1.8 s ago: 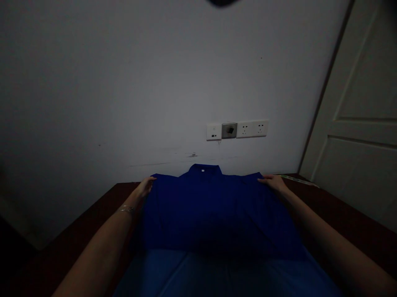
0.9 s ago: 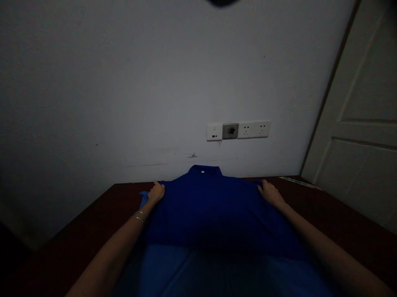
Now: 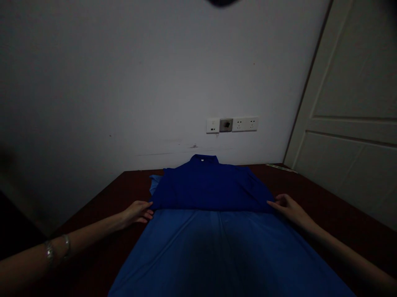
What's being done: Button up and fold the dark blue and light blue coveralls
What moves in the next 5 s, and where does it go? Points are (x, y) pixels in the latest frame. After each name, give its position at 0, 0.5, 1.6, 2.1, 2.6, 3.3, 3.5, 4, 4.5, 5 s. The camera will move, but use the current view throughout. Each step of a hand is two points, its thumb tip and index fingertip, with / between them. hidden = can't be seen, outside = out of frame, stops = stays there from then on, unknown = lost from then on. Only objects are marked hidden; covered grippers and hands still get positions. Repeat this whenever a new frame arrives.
left hand: (155, 202)/(152, 208) (151, 202)/(148, 207) (151, 201)/(150, 202) (164, 173)/(163, 178) (167, 176)/(166, 178) (172, 179)/(168, 180) (174, 178)/(168, 180) (166, 174)/(166, 178) (165, 173)/(167, 177) (168, 169)/(168, 171)
right hand: (269, 202)/(274, 202) (279, 204)/(283, 208) (276, 199)/(274, 195) (246, 170)/(250, 175) (243, 169)/(249, 174) (241, 171)/(247, 175) (241, 171)/(248, 175) (244, 169)/(248, 169) (247, 169)/(249, 172) (250, 162)/(251, 164)

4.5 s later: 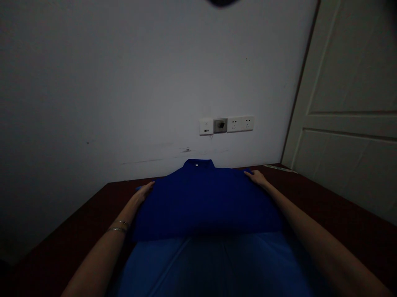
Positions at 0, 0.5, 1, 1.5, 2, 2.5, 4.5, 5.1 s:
left hand: (154, 183)/(157, 187) (158, 178)/(159, 180) (157, 177)/(156, 177) (153, 182)/(151, 185) (144, 210)/(140, 224) (142, 217)/(139, 223) (157, 188)/(159, 197) (158, 193)/(158, 194)
right hand: (245, 172)/(247, 176) (248, 165)/(249, 166) (249, 167)/(252, 168) (254, 174)/(259, 177) (279, 198)/(282, 202) (284, 204)/(282, 208) (253, 179)/(249, 188) (253, 186)/(251, 185)

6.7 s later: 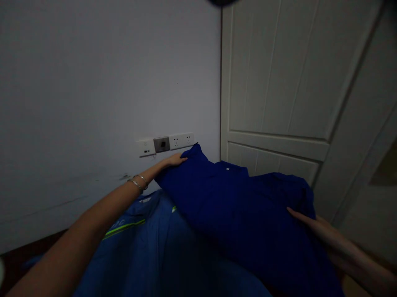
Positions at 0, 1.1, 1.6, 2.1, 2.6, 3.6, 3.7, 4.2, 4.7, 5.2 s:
dark blue work shirt: (239, 219) (251, 213) (219, 209) stops
light blue work shirt with neon stripes: (158, 257) (158, 257) (158, 257) (158, 257) (158, 257) (158, 257) (146, 273) (153, 272) (154, 276) (151, 275)
left hand: (189, 160)/(189, 158) (212, 180)/(210, 170) unknown
right hand: (284, 207)/(281, 206) (303, 226)/(320, 235) unknown

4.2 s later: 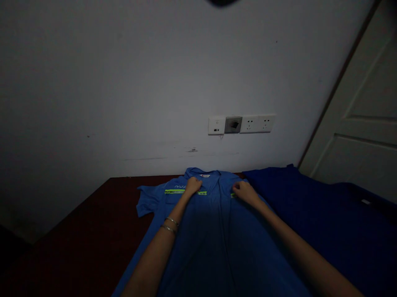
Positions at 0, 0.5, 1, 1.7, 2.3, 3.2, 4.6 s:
left hand: (201, 182)/(201, 188) (202, 185)/(201, 188) (201, 190)/(204, 188) (228, 208)/(217, 220) (220, 226)/(209, 224) (204, 189)/(206, 192) (206, 187)/(208, 185)
right hand: (235, 188)/(233, 190) (230, 194)/(230, 197) (219, 190)/(212, 185) (222, 185)/(219, 181) (213, 182)/(215, 178) (214, 191)/(209, 191) (211, 184)/(208, 182)

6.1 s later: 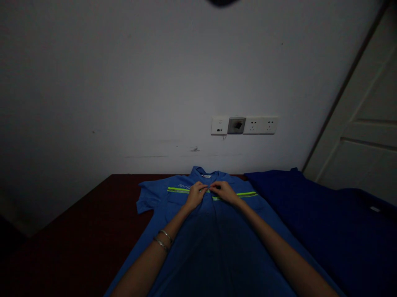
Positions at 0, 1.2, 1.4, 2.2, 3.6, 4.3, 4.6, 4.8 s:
right hand: (211, 188)/(209, 188) (220, 195)/(215, 191) (219, 191)/(214, 183) (218, 189)/(216, 191) (215, 190)/(215, 187) stops

